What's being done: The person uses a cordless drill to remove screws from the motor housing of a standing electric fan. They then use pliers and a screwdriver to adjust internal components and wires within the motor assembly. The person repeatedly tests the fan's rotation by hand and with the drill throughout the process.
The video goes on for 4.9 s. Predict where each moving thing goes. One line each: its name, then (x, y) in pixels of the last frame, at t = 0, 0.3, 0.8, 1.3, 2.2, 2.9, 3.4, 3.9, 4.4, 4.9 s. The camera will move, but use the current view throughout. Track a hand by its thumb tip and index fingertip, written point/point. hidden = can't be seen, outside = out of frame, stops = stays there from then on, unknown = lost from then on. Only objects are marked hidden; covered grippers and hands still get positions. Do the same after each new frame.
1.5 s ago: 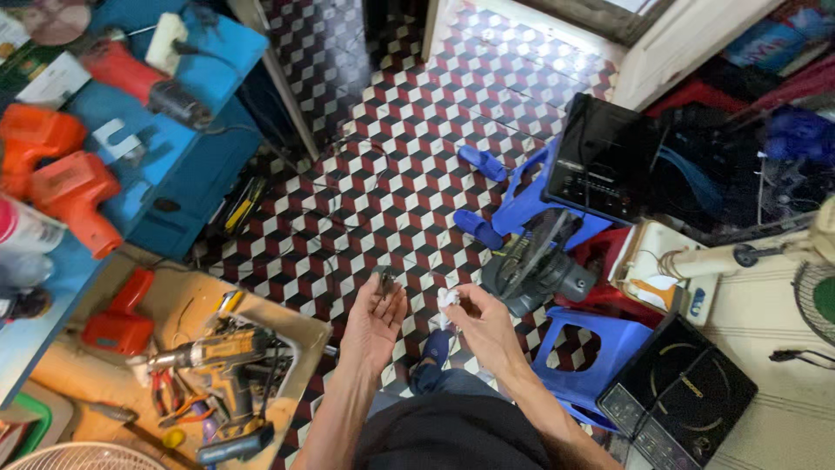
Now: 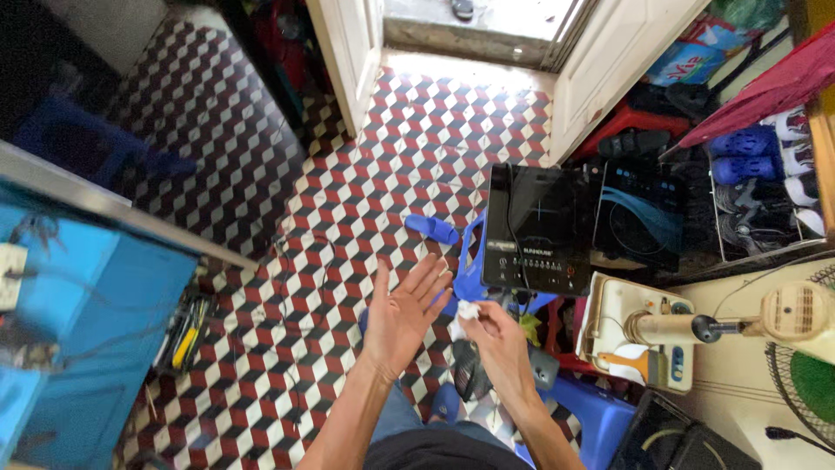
crumpled white tissue: (463, 317) (412, 321) outside outside outside outside outside outside outside outside
left hand: (379, 264)/(436, 258) (302, 340)/(371, 302) outside outside outside outside outside outside outside outside
right hand: (465, 320)/(464, 313) (412, 326)/(403, 316) outside/(207, 468) outside outside outside outside outside outside outside

